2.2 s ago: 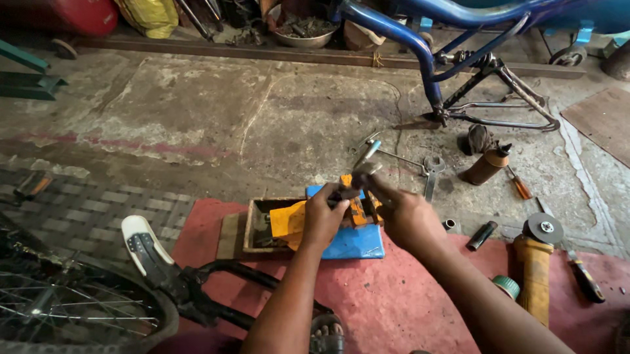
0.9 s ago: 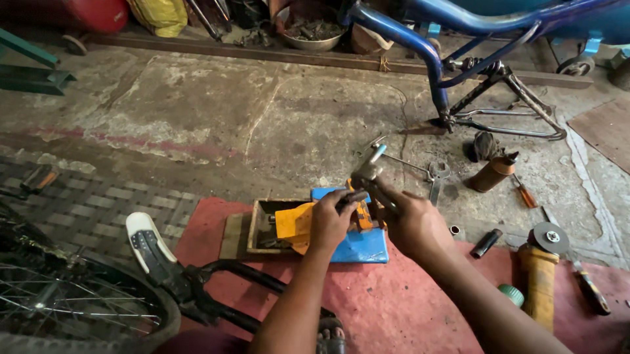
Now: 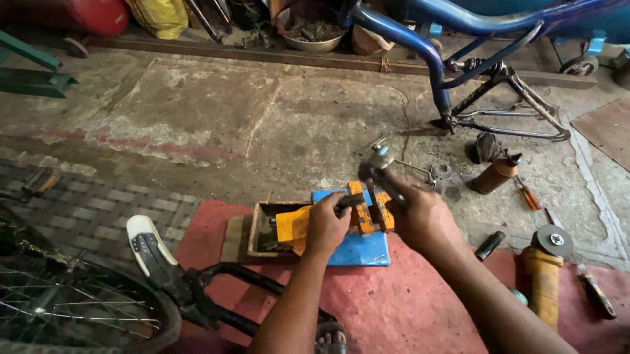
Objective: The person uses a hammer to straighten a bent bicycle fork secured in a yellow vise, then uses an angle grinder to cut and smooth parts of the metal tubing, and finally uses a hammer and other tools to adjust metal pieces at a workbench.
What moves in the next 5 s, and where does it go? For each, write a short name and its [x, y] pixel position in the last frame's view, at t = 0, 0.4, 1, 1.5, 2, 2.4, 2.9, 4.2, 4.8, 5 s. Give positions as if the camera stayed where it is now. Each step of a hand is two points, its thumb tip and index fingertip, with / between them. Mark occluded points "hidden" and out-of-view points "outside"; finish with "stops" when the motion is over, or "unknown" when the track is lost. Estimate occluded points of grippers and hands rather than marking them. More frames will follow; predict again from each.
claw hammer: [387, 187] [379, 201] [391, 187] [396, 179] [395, 181] [388, 198] [385, 200] [382, 199] [394, 166] [384, 198]
left hand: [349, 206]/[347, 195] [352, 203]/[349, 199] [353, 204]/[349, 197] [352, 203]/[348, 195] [352, 202]/[349, 196] [351, 202]/[348, 196] [353, 192]/[355, 205] [355, 203]/[351, 196] stops
right hand: [389, 200]/[385, 171] [377, 213]/[372, 185] [397, 203]/[390, 176] [396, 195]/[398, 161] [393, 197]/[386, 165] [389, 213]/[379, 186] [387, 213]/[378, 185] [390, 209]/[378, 183] [388, 189]/[382, 156] [398, 208]/[378, 181]

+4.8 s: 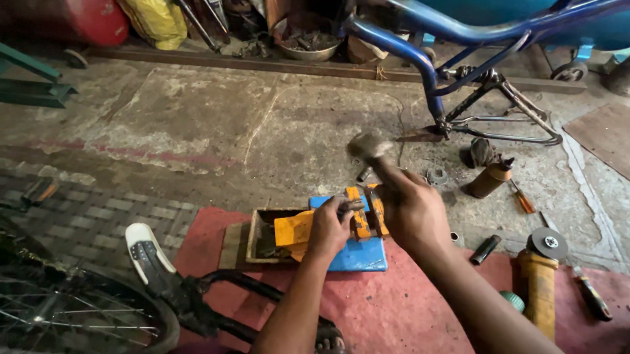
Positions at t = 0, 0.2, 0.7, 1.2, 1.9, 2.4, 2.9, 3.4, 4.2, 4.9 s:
claw hammer: [385, 173] [378, 204] [386, 186] [390, 202] [384, 205] [391, 194] [382, 212] [386, 191] [395, 199] [379, 198]
left hand: [350, 212]/[346, 202] [351, 210]/[350, 202] [351, 212]/[346, 204] [350, 207]/[348, 204] [352, 208]/[347, 203] [353, 207]/[349, 208] [350, 200]/[350, 212] [347, 201]/[347, 206] [343, 196]/[338, 213] [351, 210]/[347, 208]
right hand: [380, 196]/[373, 164] [391, 214]/[372, 188] [390, 206]/[381, 173] [391, 218]/[387, 188] [393, 217]/[386, 200] [393, 213]/[386, 185] [386, 218]/[381, 193] [388, 205]/[382, 177] [391, 214]/[388, 184] [381, 215]/[377, 183]

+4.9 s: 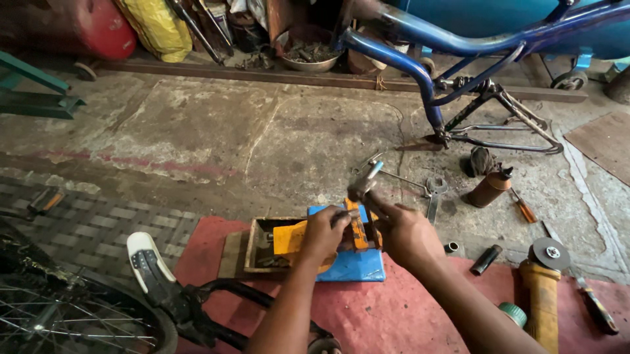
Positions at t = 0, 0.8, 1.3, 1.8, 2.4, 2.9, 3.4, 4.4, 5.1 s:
claw hammer: [374, 206] [371, 204] [372, 217] [376, 201] [381, 212] [396, 197] [432, 286] [428, 300] [425, 228]
short metal tube: [345, 214] [345, 215] [344, 215] [343, 213] [340, 213] [341, 208] [371, 172] [364, 182] [339, 207]
left hand: [348, 217]/[344, 215] [352, 215]/[347, 216] [351, 214]/[346, 211] [348, 217]/[344, 217] [347, 210]/[348, 219] [347, 209]/[350, 213] [374, 183]/[374, 164] [371, 190]/[368, 175] [338, 211]/[338, 197]
right hand: [376, 222]/[372, 191] [376, 223]/[368, 192] [379, 225]/[371, 195] [378, 224]/[372, 193] [385, 226]/[376, 199] [394, 213]/[404, 182] [430, 257]/[439, 250] [415, 253]/[423, 245] [416, 230]/[423, 226]

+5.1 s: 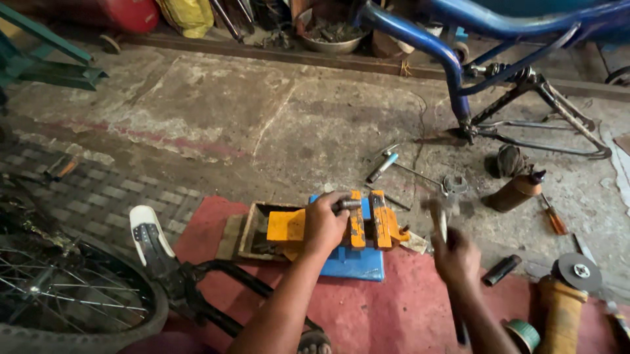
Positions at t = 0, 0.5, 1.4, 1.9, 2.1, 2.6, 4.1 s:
claw hammer: [444, 236] [395, 194] [444, 261] [431, 293] stops
short metal tube: [348, 205] [346, 207] [324, 198] [300, 189] [296, 172] [106, 121] [584, 43]
black bicycle fork: [251, 278] [251, 278] [251, 278] [251, 278] [251, 278] [268, 302] [306, 148]
left hand: [347, 209]/[348, 193] [350, 206]/[350, 198] [331, 202]/[333, 197] [311, 189]/[309, 186] [296, 184]/[292, 174] [221, 247]/[213, 258] [246, 84]/[294, 84]
right hand: [433, 236]/[442, 233] [391, 210]/[401, 177] [436, 258]/[447, 249] [342, 189]/[348, 171] [292, 163]/[295, 151] [101, 152]/[102, 108] [573, 67]/[551, 49]

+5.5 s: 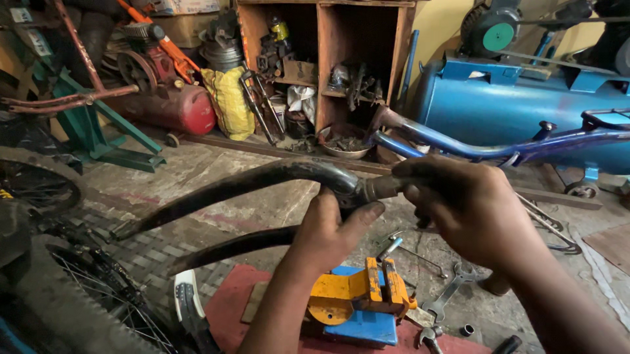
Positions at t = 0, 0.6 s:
short metal tube: [389, 186] [377, 159]
black bicycle fork: [266, 182] [302, 197]
left hand: [380, 211]/[360, 210] [370, 189]/[366, 200]
right hand: [411, 193]/[401, 172] [434, 169]/[426, 148]

